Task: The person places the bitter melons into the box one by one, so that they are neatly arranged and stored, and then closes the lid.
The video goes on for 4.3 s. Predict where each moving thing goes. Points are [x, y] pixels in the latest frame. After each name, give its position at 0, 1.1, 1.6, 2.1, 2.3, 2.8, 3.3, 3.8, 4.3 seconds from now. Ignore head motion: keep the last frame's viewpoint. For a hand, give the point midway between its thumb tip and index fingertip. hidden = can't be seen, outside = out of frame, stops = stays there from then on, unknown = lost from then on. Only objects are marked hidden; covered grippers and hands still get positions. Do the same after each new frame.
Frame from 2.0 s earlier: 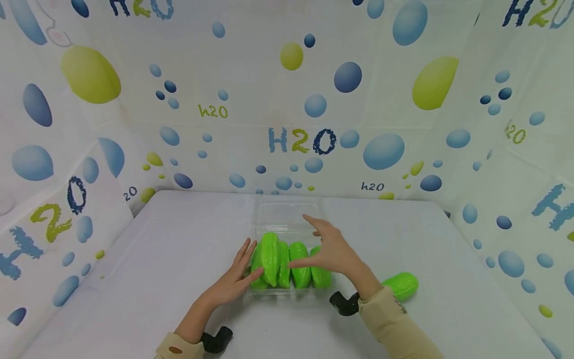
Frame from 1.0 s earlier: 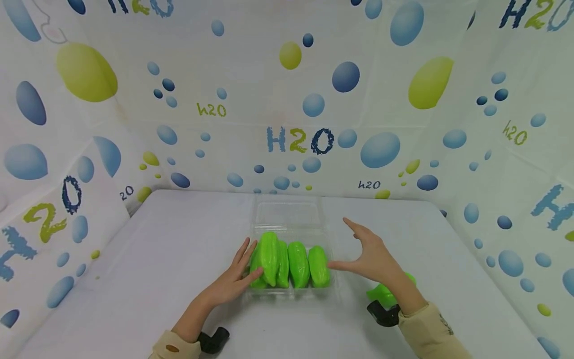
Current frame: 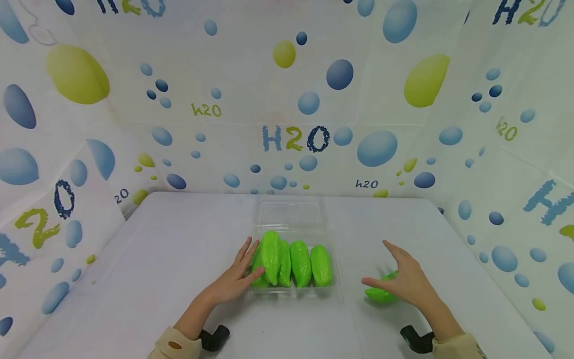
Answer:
green bitter melon: [387, 289] [388, 286] [388, 284] [388, 284] [389, 282] [391, 269] [382, 250] [365, 242] [348, 241]
right hand: [368, 259] [380, 276] [381, 278] [380, 279] [380, 278] [380, 264] [372, 246] [354, 240] [336, 237]

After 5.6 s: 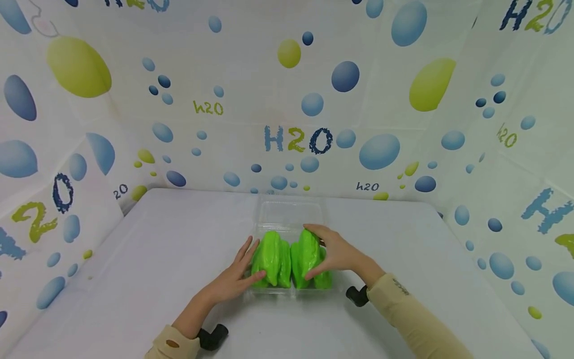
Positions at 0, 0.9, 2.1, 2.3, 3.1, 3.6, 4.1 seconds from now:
green bitter melon: [309, 254] [295, 256] stops
clear plastic box lid: [291, 213] [291, 213] [291, 213] [291, 213] [292, 213] [292, 197] [293, 199]
right hand: [297, 249] [286, 251] [313, 227] [319, 217] [324, 217] [324, 212] [328, 218]

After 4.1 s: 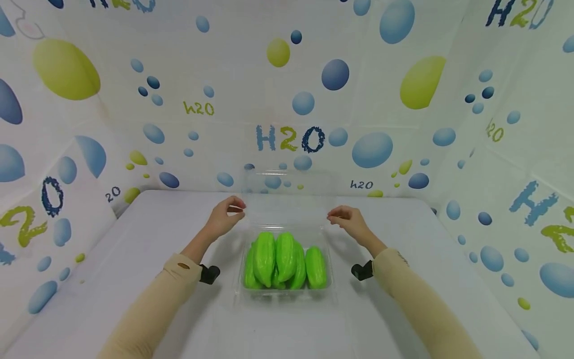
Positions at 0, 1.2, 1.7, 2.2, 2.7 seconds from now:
clear plastic box lid: [286, 197] [287, 246] [287, 253] stops
left hand: [237, 210] [234, 237] [233, 246] [232, 259] [234, 283]
right hand: [321, 216] [328, 236] [326, 248] [329, 264] [328, 287]

